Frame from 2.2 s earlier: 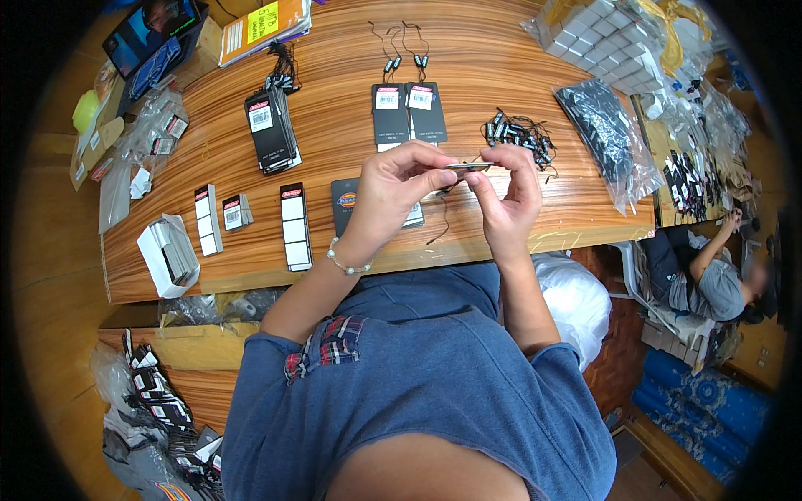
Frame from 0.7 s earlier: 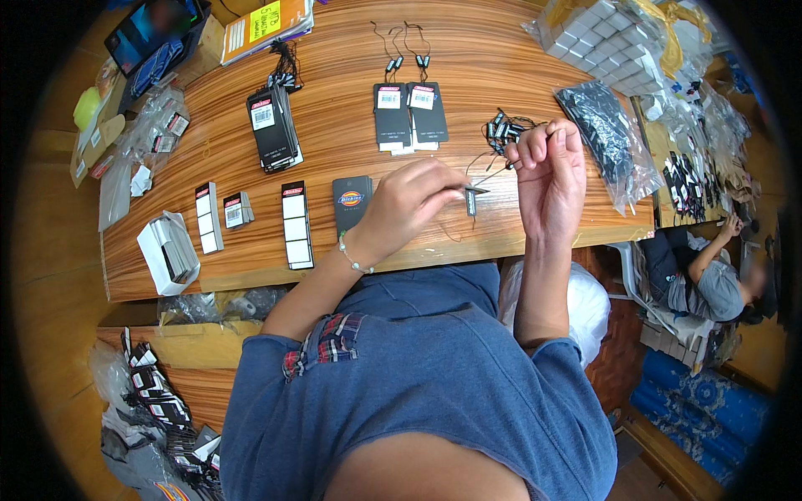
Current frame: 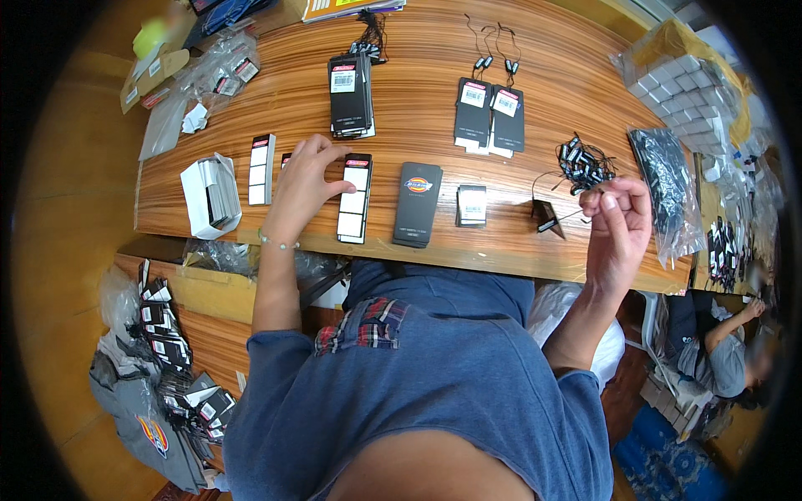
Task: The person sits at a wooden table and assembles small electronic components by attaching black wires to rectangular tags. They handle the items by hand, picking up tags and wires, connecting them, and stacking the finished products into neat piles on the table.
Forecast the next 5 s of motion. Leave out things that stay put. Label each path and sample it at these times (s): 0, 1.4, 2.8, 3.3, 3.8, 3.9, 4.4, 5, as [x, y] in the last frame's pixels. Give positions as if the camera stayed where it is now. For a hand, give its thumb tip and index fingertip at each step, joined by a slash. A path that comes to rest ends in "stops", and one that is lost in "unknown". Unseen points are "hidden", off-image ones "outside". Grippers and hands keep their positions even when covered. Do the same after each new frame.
black hang tag with barcode label: [548, 218] [522, 210] [523, 191] [547, 204] [537, 180] [536, 178] [544, 187] [525, 197]
black string with plastic seal: [549, 224] [541, 191] [568, 198] [569, 177] [550, 187] [547, 177] [538, 166] [539, 164]
long white strip tag: [355, 198] [532, 179] [542, 186] [538, 141] [512, 222] [504, 222] hidden hidden
left hand: [349, 183]/[343, 150] [536, 189]/[540, 169] [528, 179]/[538, 176] [523, 166]/[532, 155] [543, 178]/[538, 162] [539, 177]/[533, 163] [537, 178]/[531, 157] [537, 175]/[537, 150]
right hand: [608, 196]/[614, 181] [552, 182]/[562, 181] [638, 175]/[626, 170] [634, 171]/[623, 162] [653, 172]/[646, 161] [657, 174]/[650, 162] [600, 180]/[598, 159] [565, 183]/[567, 177]

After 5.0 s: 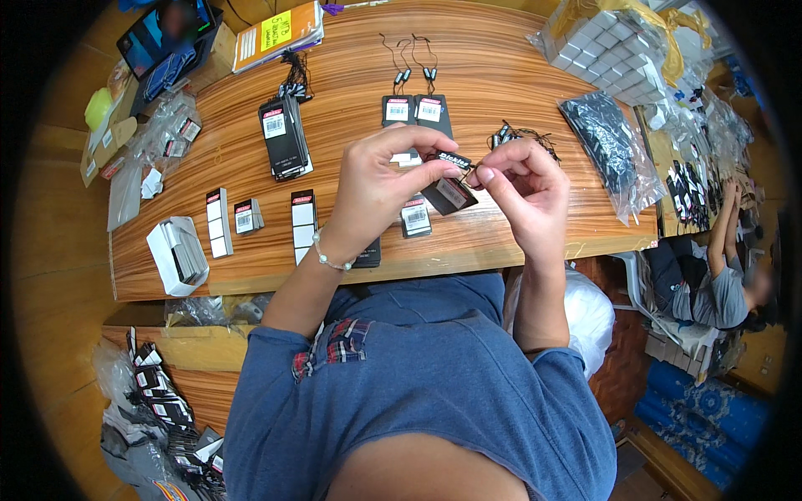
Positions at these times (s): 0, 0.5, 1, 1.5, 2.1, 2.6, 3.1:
black hang tag with barcode label: [449, 195] [434, 190] [430, 215] [423, 218] [421, 221] [410, 195] [403, 120]
black string with plastic seal: [455, 160] [450, 161] [441, 181] [435, 187] [442, 173] [480, 127] [412, 57]
left hand: [455, 171]/[450, 148] [444, 167]/[444, 150] [432, 181]/[438, 168] [433, 187]/[438, 177] [440, 179]/[445, 148] [424, 170]/[430, 142] [405, 102]/[398, 89]
right hand: [485, 171]/[486, 165] [474, 168]/[478, 163] [458, 190]/[464, 183] [450, 198]/[460, 191] [448, 189]/[441, 184] [506, 92]/[480, 104] outside

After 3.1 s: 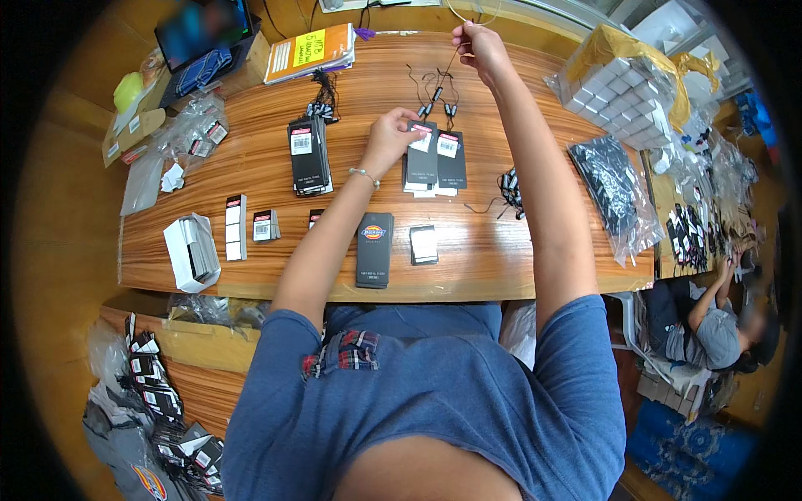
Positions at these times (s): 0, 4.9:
black string with plastic seal: [437, 93] [426, 110]
right hand: [468, 23]/[454, 34] [662, 399]/[726, 336]

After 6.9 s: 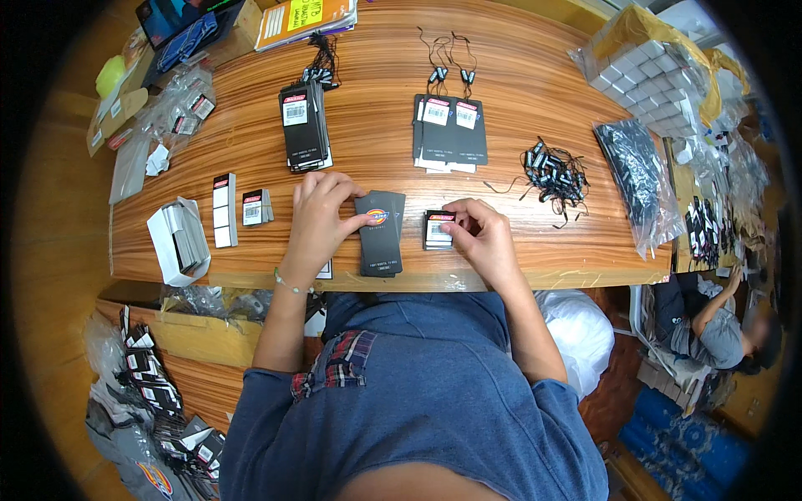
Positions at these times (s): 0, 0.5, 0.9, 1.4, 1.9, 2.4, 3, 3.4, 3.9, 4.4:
black Dickies hang tag: [378, 232] [415, 245] [436, 233] [449, 236] [438, 244] [456, 241] [512, 222] [494, 251] [478, 256] [475, 188]
small barcode tag: [440, 229] [425, 227] [432, 218] [447, 222] [444, 232] [463, 232] [512, 217] [503, 246] [490, 249] [478, 177]
black string with plastic seal: hidden hidden hidden [557, 197] [562, 185] [593, 165] [618, 153] [557, 206] [603, 200] [551, 218]
left hand: [369, 221]/[357, 194] [406, 228]/[401, 197] [412, 216]/[413, 195] [428, 220]/[433, 203] [443, 226]/[452, 213] [461, 222]/[471, 212] [492, 202]/[506, 197] [515, 228]/[524, 216] [502, 232]/[509, 222] [462, 174]/[471, 154]
right hand: [447, 226]/[449, 212] [427, 227]/[434, 207] [545, 205]/[545, 199] [554, 204]/[559, 203] [563, 188]/[565, 186] [600, 163]/[598, 160] [623, 156]/[610, 147] [567, 211]/[557, 195] [677, 209]/[674, 187] [561, 207]/[552, 185]

